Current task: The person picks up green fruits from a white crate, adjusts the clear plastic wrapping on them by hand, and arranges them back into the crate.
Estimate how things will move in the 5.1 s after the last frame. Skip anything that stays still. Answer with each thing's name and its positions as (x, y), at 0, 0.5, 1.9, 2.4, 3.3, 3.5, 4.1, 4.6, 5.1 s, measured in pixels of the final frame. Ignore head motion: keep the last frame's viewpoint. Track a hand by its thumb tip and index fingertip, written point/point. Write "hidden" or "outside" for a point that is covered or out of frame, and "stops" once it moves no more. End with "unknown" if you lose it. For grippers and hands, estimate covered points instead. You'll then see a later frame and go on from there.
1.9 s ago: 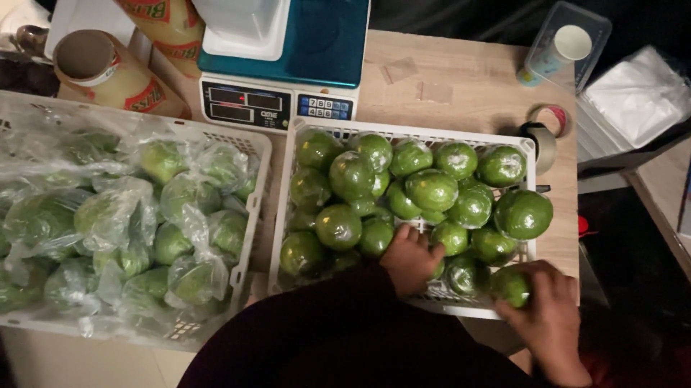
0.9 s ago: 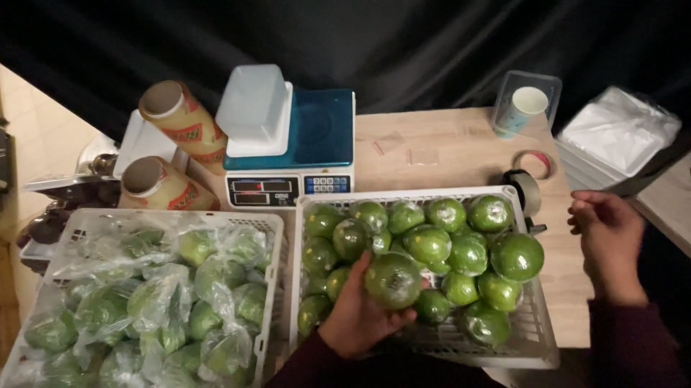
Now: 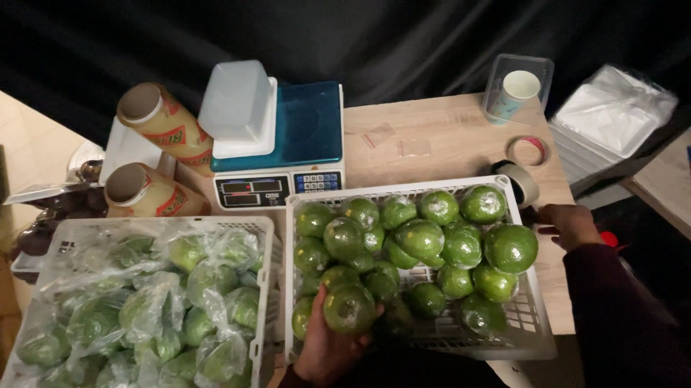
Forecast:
plastic-wrapped green citrus fruit: (349, 308) (352, 304) (376, 251) (399, 241) (398, 260) (405, 264) (411, 283) (402, 267) (399, 265)
left hand: (321, 286)/(361, 291) (327, 282)/(369, 288) (352, 225)/(395, 238) (366, 220)/(416, 231) (385, 231)/(423, 248) (391, 239)/(427, 259) (393, 254)/(434, 274) (379, 243)/(421, 256) (375, 243)/(411, 255)

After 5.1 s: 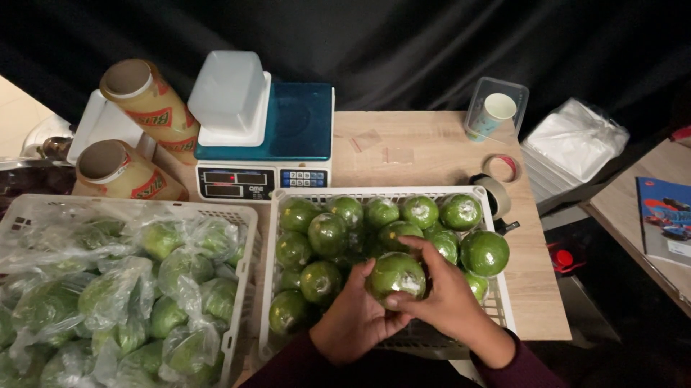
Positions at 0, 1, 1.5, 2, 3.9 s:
plastic-wrapped green citrus fruit: (396, 280) (404, 292) (370, 309) (348, 320) hidden
left hand: (375, 258)/(407, 271) (399, 291)/(407, 274) (342, 288)/(381, 306) (318, 303)/(362, 320) unknown
right hand: (390, 299)/(399, 241) (414, 321)/(410, 263) (514, 222)/(512, 221) (498, 219)/(500, 231) (534, 267)/(527, 265)

